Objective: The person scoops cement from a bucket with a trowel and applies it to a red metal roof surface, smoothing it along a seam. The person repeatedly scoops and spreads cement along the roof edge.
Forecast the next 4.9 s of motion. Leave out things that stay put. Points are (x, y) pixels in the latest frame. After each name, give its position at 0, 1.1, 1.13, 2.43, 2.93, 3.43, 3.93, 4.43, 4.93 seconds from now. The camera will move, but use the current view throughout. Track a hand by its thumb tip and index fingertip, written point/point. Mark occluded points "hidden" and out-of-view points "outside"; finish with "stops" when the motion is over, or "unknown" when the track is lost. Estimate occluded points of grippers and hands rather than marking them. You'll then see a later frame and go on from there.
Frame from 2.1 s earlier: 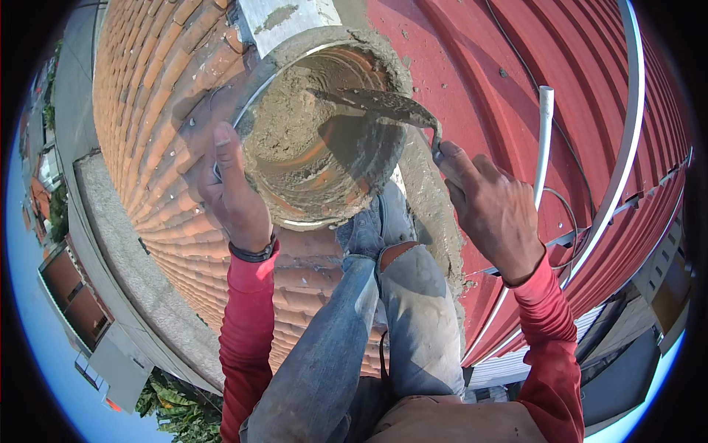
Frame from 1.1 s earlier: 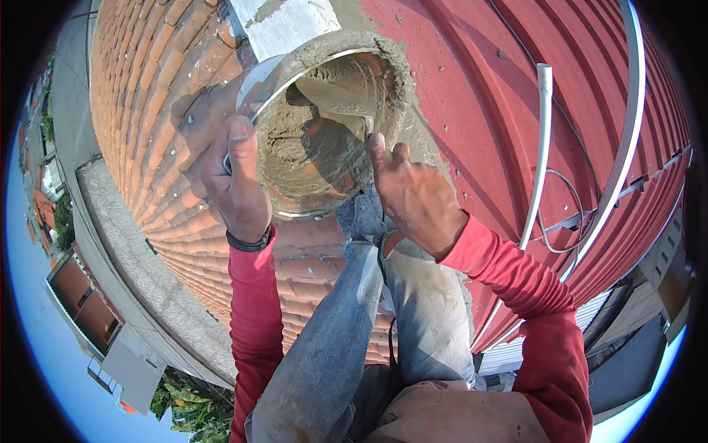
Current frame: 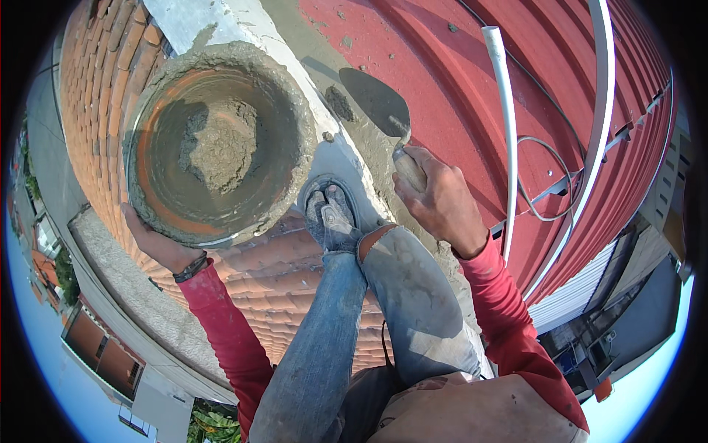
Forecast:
cement bucket: (219, 144) (234, 139) (234, 137) (223, 142) (224, 143) (219, 146) (216, 152) (264, 173) (259, 162)
trowel with wooden handle: (389, 120) (355, 87) (359, 90) (430, 164) (394, 152) (419, 170) (432, 243) (319, 124) (258, 171)
left hand: (125, 206)/(140, 175) (129, 196)/(145, 167) (128, 200)/(144, 170) (121, 204)/(134, 175) (124, 201)/(139, 172) (125, 221)/(133, 190) (124, 221)/(141, 186) (176, 228)/(190, 199) (167, 204)/(189, 186)
right hand: (405, 180)/(411, 149) (387, 101)/(394, 105) (388, 106)/(395, 109) (455, 194)/(457, 193) (419, 172)/(421, 159) (446, 189)/(445, 202) (455, 264)/(457, 272) (375, 198)/(375, 158) (335, 213)/(304, 189)

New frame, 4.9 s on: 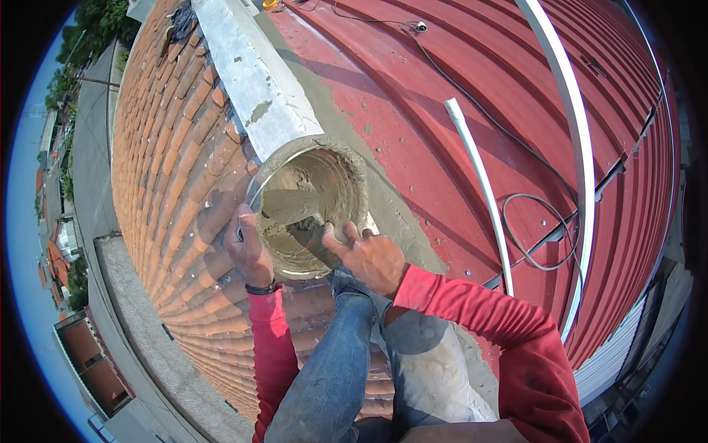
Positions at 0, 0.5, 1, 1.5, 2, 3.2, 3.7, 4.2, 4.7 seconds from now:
cement bucket: (306, 202) (290, 201) (146, 84) (130, 29) (145, 20) (192, 26) (187, 32) stops
trowel with wooden handle: (303, 213) (297, 224) (177, 185) (97, 37) outside (311, 87) (327, 103) (318, 94) (318, 82)
left hand: (238, 212)/(253, 210) (206, 214)/(225, 209) (83, 109)/(103, 124) (78, 55)/(90, 58) (102, 30)/(113, 37) (153, 10)/(157, 12) (149, 10)/(150, 12) (152, 18)/(147, 14) (150, 22)/(148, 17)
right hand: (355, 252)/(334, 230) (333, 267)/(311, 239) (202, 220)/(215, 189) (84, 36)/(107, 41) outside (316, 89)/(326, 93) (332, 100)/(342, 105) (323, 92)/(332, 97) (323, 85)/(334, 89)

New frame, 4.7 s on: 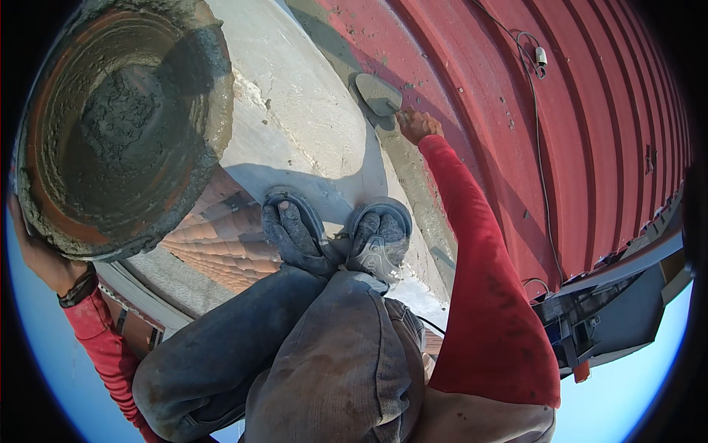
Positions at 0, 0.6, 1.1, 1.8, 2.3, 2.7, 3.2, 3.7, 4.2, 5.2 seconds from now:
cement bucket: (124, 124) (112, 129) (113, 130) (113, 124) (112, 120) (104, 125) (110, 128) (115, 134) (116, 135) (104, 121)
trowel with wooden handle: (383, 100) (410, 135) (395, 154) (400, 151) (402, 94) (406, 122) (418, 146) (360, 49) (380, 118) (423, 207)
right hand: (397, 119)/(405, 116) (421, 158)/(426, 159) (397, 171)/(406, 177) (405, 160)/(406, 173) (411, 122)/(418, 114) (418, 149)/(423, 137) (434, 170)/(434, 169) (363, 82)/(372, 74) (389, 122)/(395, 120) (439, 226)/(444, 220)

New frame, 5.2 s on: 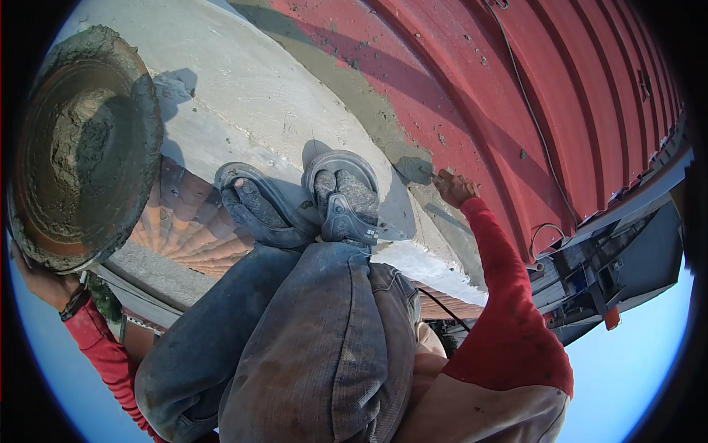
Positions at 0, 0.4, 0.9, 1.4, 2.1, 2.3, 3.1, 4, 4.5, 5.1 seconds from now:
cement bucket: (84, 150) (86, 139) (86, 141) (86, 144) (87, 153) (83, 167) (61, 102) (59, 130) (69, 125) (72, 130)
trowel with wooden handle: (415, 166) (355, 72) (408, 158) (464, 209) (129, 121) (109, 65) (173, 69) (303, 26) (290, 35) (327, 53)
right hand: (435, 183)/(439, 177) (366, 90)/(372, 95) (414, 175)/(417, 179) (475, 227)/(474, 234) (203, 130)/(167, 107) (190, 113)/(161, 75) (291, 111)/(265, 92) (331, 31)/(337, 39) (308, 40)/(316, 52) (346, 54)/(354, 53)

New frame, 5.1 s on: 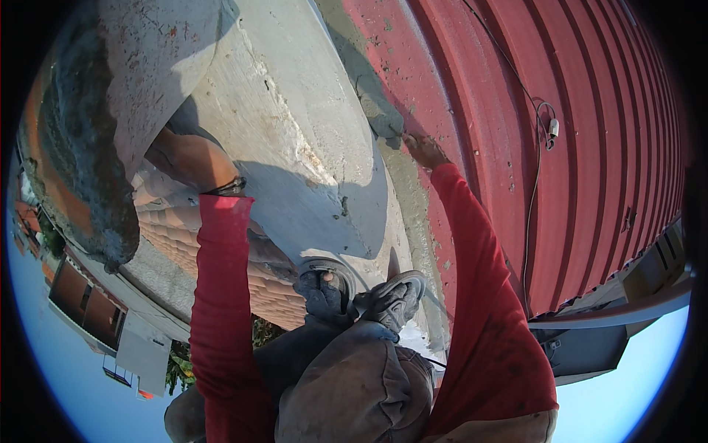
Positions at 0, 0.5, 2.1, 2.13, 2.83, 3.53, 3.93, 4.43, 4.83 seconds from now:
cement bucket: (108, 105) (114, 100) (97, 106) (109, 102) (114, 86) (307, 266) (224, 223) (272, 291) (255, 251)
trowel with wooden handle: (389, 126) (383, 105) (402, 181) (411, 182) (416, 208) (491, 210) (303, 83) (332, 110) (277, 211)
left hand: (162, 128)/(154, 111) (161, 125)/(152, 108) (155, 118)/(150, 100) (155, 116)/(151, 98) (118, 163)/(129, 124) unknown
right hand: (408, 138)/(411, 136) (397, 120)/(404, 118) (410, 189)/(412, 196) (415, 196)/(416, 201) (426, 225)/(420, 236) (471, 279)/(509, 222) (351, 225)/(364, 168) (396, 207)/(392, 157) (361, 243)/(341, 199)

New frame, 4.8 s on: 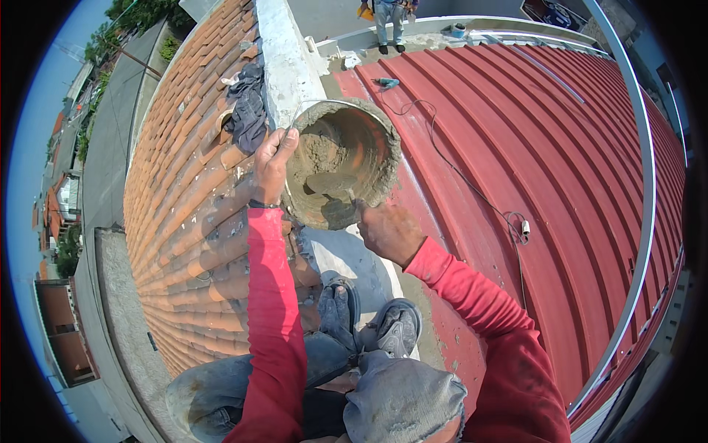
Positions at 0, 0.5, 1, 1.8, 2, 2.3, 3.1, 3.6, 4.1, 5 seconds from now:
cement bucket: (340, 163) (339, 157) (340, 158) (347, 169) (330, 147) (287, 101) (270, 98) (277, 99) (265, 103) (270, 106)
trowel with wooden handle: (338, 189) (325, 146) (335, 163) (336, 194) (356, 199) (440, 208) (396, 205) (385, 206) (393, 244) (397, 243)
left hand: (291, 131)/(290, 150) (296, 119)/(292, 137) (302, 120)/(303, 136) (309, 142)/(314, 144) (272, 119)/(284, 120) (229, 108)/(238, 100) (289, 118)/(274, 117) (294, 117)/(278, 113) (284, 124)/(272, 124) (287, 123)/(276, 122)
right hand: (368, 218)/(362, 191) (345, 196)/(341, 173) (375, 210)/(363, 180) (349, 217)/(353, 223) (391, 224)/(380, 240) (467, 238)/(454, 245) (398, 218)/(404, 220) (393, 214)/(400, 217) (403, 248)/(408, 254) (406, 249)/(413, 253)

